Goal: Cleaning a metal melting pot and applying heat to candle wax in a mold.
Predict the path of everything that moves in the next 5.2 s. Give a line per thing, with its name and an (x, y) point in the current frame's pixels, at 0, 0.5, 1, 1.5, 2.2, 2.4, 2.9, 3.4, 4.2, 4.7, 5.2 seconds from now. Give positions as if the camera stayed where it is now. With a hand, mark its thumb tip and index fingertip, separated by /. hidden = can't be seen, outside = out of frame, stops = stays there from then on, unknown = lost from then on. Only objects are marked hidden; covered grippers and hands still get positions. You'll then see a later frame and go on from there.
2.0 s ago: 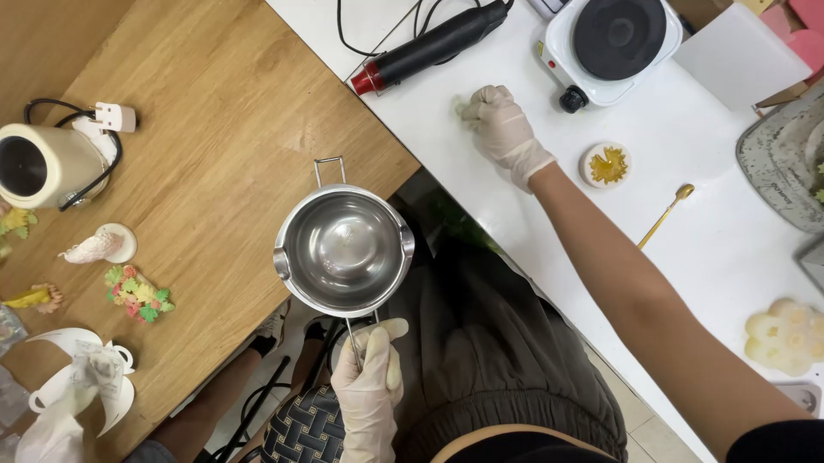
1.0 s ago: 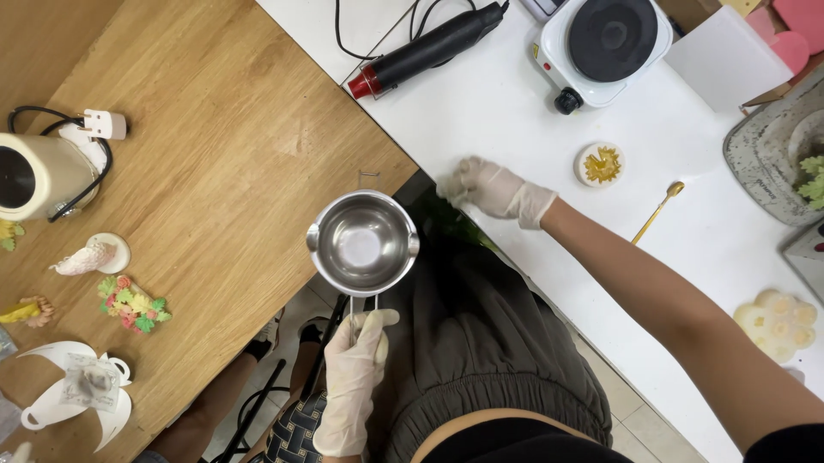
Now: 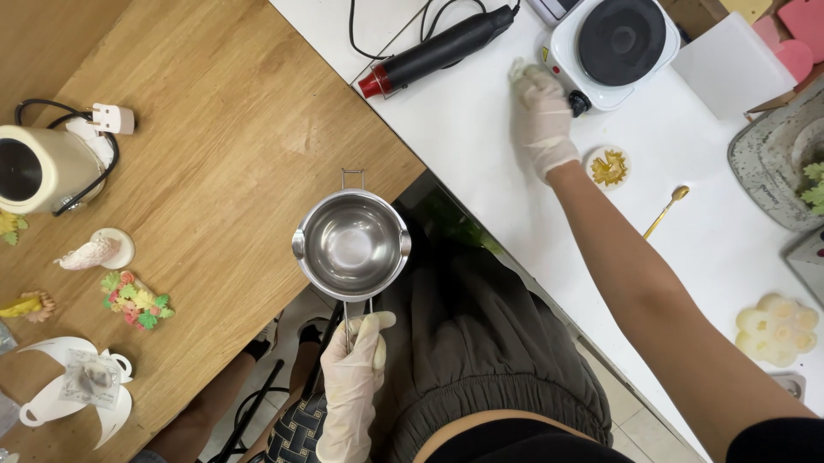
stainless steel melting pot: (352, 244) (355, 242) (350, 238) (368, 230) (352, 239) (348, 238) (355, 235) (358, 229) (352, 228) (359, 218) (367, 220)
crumpled white tissue: (519, 72) (469, 84) (446, 189) (433, 206) (515, 163) (539, 150) (493, 181) (456, 223) (419, 178) (664, 142) (615, 188)
left hand: (373, 317)/(387, 320) (375, 316)/(388, 319) (374, 316)/(387, 317) (381, 310)/(395, 312) (372, 321)/(384, 321) (369, 316)/(383, 318) (375, 317)/(387, 317) (376, 312)/(388, 311) (372, 310)/(385, 310) (378, 303)/(391, 303) (383, 304)/(393, 305)
right hand: (519, 73)/(519, 63) (487, 99)/(464, 76) (464, 197)/(447, 188) (438, 226)/(420, 208) (437, 259)/(397, 257) (509, 184)/(502, 167) (493, 201)/(477, 177) (474, 242)/(459, 229) (438, 200)/(409, 173) (671, 141)/(668, 121) (613, 208)/(617, 179)

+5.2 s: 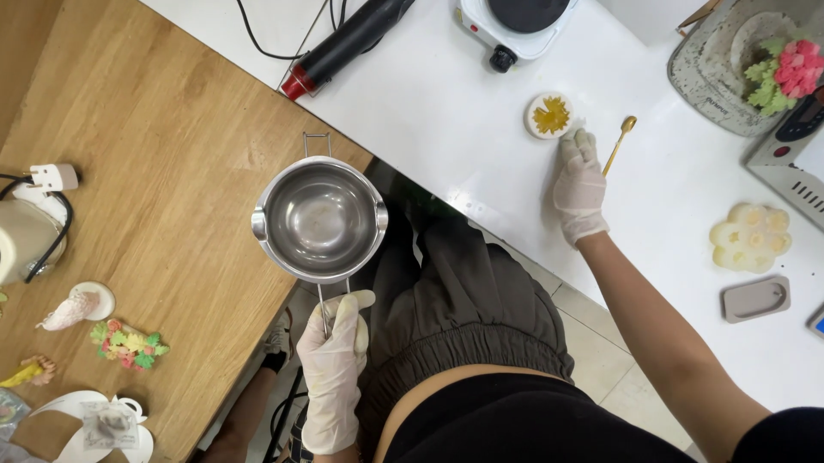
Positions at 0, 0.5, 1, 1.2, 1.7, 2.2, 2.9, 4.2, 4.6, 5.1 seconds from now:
stainless steel melting pot: (319, 220) (338, 211) (335, 219) (335, 219) (346, 205) (343, 184) (341, 177) (353, 185) (355, 187) (343, 183)
crumpled white tissue: (570, 136) (413, 221) (456, 204) (423, 195) (401, 194) (374, 180) (326, 175) (358, 186) (358, 159) (346, 197)
left hand: (352, 299)/(364, 297) (362, 297)/(375, 297) (362, 303)/(376, 301) (364, 305)/(377, 302) (378, 292)/(384, 290) (374, 279)/(382, 275) (378, 275)/(382, 274) (378, 271)/(379, 277) (382, 270)/(381, 274) (373, 268)/(371, 274)
right hand: (572, 157)/(570, 127) (444, 246)/(401, 234) (484, 223)/(450, 204) (438, 217)/(418, 191) (417, 169)/(404, 153) (370, 194)/(370, 185) (330, 199)/(318, 188) (357, 202)/(353, 200) (345, 183)/(341, 174) (351, 209)/(334, 206)

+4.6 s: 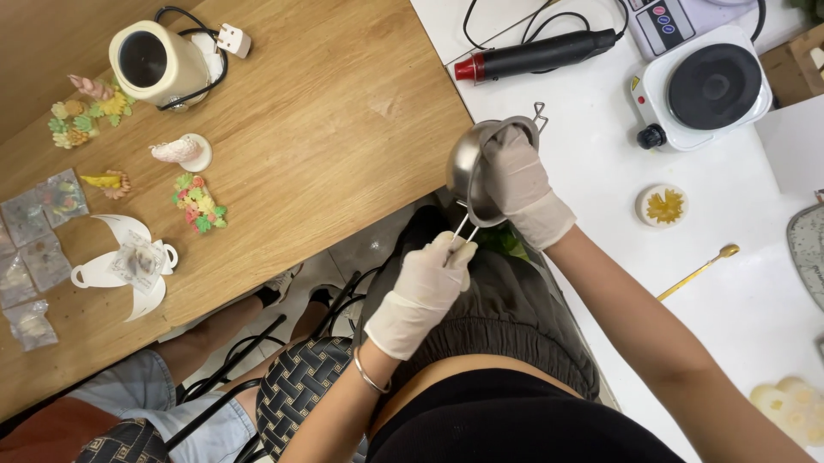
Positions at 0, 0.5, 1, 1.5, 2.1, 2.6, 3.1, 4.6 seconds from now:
stainless steel melting pot: (489, 167) (484, 158) (487, 168) (505, 151) (504, 139) (516, 140) (445, 125) outside
crumpled white tissue: (496, 148) (471, 173) (487, 148) (515, 137) (507, 183) (484, 185) (793, 177) (680, 371)
left hand: (471, 249)/(466, 252) (468, 242)/(461, 246) (468, 247)/(463, 252) (473, 239)/(464, 233) (470, 233)/(470, 220) (474, 239)/(474, 231) (433, 211)/(457, 221) (740, 155)/(708, 161)
right hand: (473, 162)/(473, 154) (469, 185)/(457, 176) (478, 172)/(474, 161) (510, 160)/(503, 145) (506, 192)/(504, 176) (467, 189)/(470, 186) (788, 182)/(806, 176) (707, 346)/(684, 337)

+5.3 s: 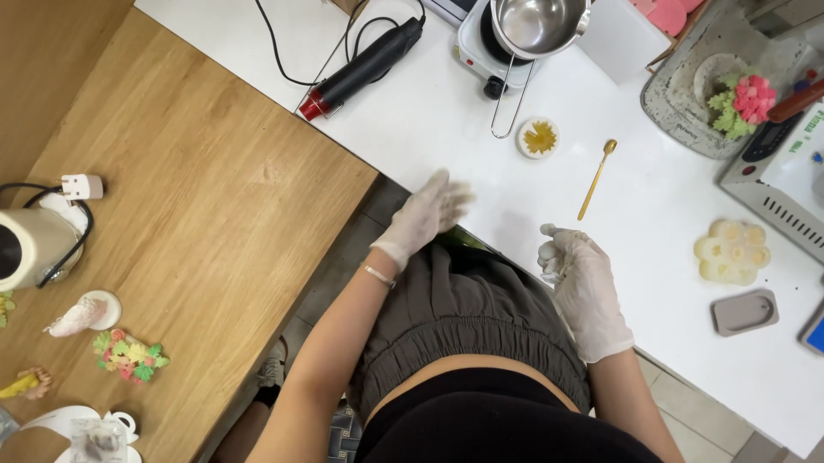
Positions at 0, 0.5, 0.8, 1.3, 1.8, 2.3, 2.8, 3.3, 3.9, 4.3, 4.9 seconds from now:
crumpled white tissue: (551, 258) (474, 274) (483, 286) (665, 380) (693, 362) (565, 322) (550, 310) (534, 280) (498, 273) (498, 273) hidden
green plastic bag: (463, 239) (463, 239) (463, 239) (463, 239) (463, 239) (463, 239) (463, 229) (482, 258) (491, 271) (486, 282) (573, 283)
left hand: (441, 172)/(466, 188) (399, 251)/(416, 261) (410, 258)/(425, 263) (418, 300)/(428, 303) (543, 298)/(529, 296) (503, 271)/(494, 250) (492, 273)/(484, 262) (498, 315)/(500, 301) (505, 324)/(501, 312) (536, 338)/(523, 318) (604, 343)/(586, 338)
right hand: (558, 239)/(545, 231) (498, 273)/(498, 233) (516, 256)/(527, 221) (649, 315)/(622, 295) (675, 320)/(662, 313) (583, 318)/(579, 305) (564, 311)/(558, 301) (535, 274)/(532, 263) (570, 302)/(567, 290) (576, 316)/(566, 316) (652, 333)/(650, 339)

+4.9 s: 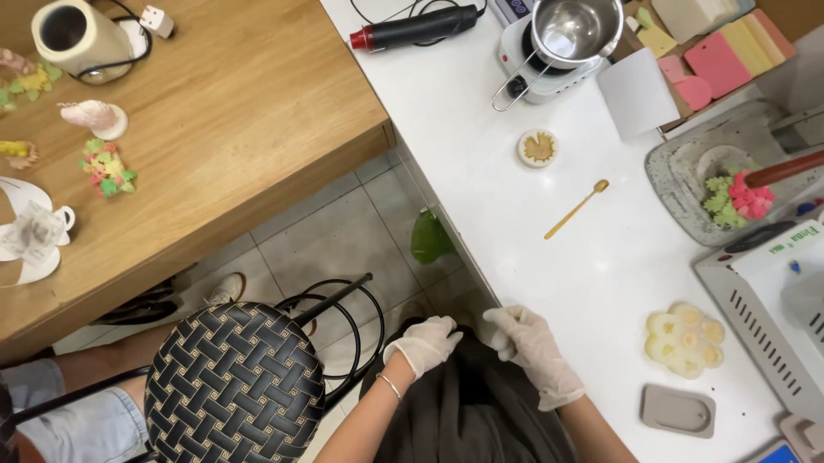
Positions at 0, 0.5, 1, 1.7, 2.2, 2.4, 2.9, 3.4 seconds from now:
left hand: (461, 334)/(450, 329) (416, 290)/(403, 282) (424, 153)/(423, 134) (365, 129)/(360, 114) (366, 130)/(360, 116) (375, 115)/(372, 105) (384, 116)/(381, 103) (420, 143)/(429, 128)
right hand: (491, 314)/(489, 322) (560, 254)/(549, 256) (524, 201)/(527, 201) (469, 116)/(545, 103) (466, 111)/(524, 90) (465, 112)/(516, 92) (496, 151)/(537, 152) (630, 233)/(637, 240)

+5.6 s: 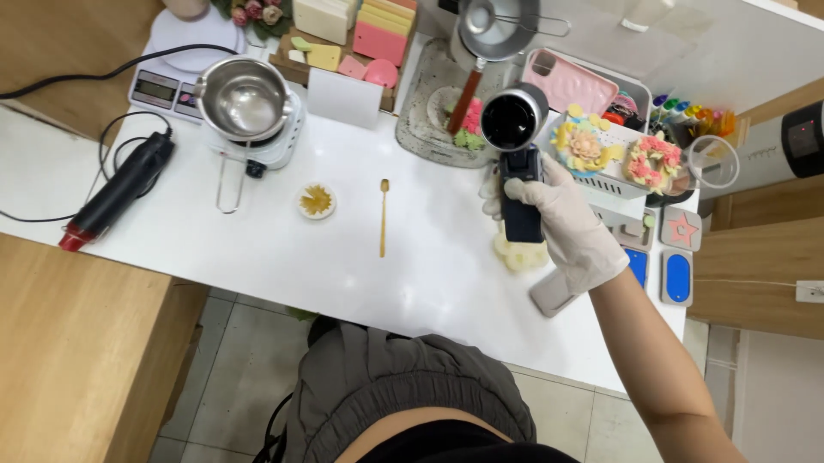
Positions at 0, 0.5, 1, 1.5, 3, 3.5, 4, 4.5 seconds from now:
black handheld device with round head: (518, 154) (388, 211) (375, 208) (363, 201) (363, 197) (362, 216) (368, 215) (372, 215)
right hand: (509, 188)/(499, 159) (379, 230)/(372, 211) (370, 238)/(387, 220) (366, 233)/(380, 209) (365, 227)/(373, 196) (352, 244)/(368, 224) (361, 243)/(371, 222) (374, 238)/(383, 219)

